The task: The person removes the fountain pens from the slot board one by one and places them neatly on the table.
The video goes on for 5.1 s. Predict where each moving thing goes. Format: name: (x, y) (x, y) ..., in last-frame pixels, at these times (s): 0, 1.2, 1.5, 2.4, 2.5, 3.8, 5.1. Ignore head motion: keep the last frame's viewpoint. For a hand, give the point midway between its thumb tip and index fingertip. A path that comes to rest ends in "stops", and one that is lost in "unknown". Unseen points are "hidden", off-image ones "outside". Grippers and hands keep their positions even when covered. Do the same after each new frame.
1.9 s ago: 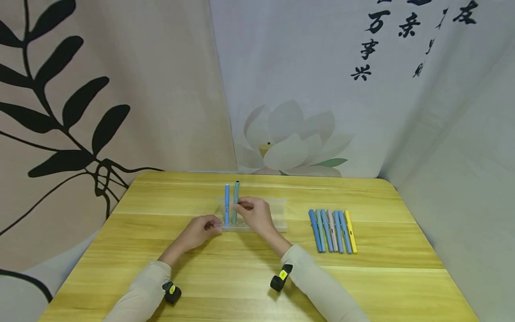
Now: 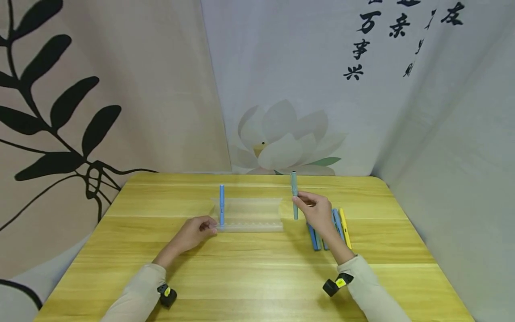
gray-green fountain pen: (295, 195) (341, 207) (347, 212) (354, 226) (353, 227) hidden (351, 229)
right hand: (289, 196) (335, 206) (341, 211) (347, 223) (347, 224) (327, 208) (250, 206)

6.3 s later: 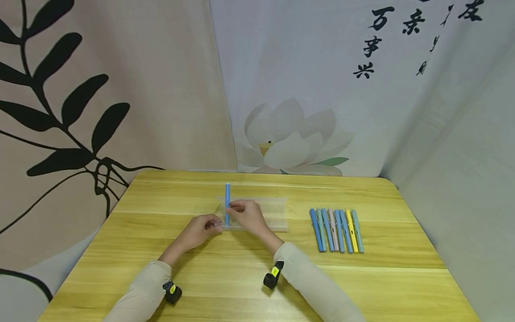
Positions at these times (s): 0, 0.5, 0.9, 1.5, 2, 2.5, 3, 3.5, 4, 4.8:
bright blue fountain pen: (228, 205) (228, 204) (229, 203) (239, 197) (261, 195) (286, 197) (308, 199) (330, 204) (356, 210) (367, 227)
right hand: (222, 207) (222, 207) (223, 204) (234, 198) (254, 198) (281, 198) (303, 201) (324, 205) (350, 209) (361, 224)

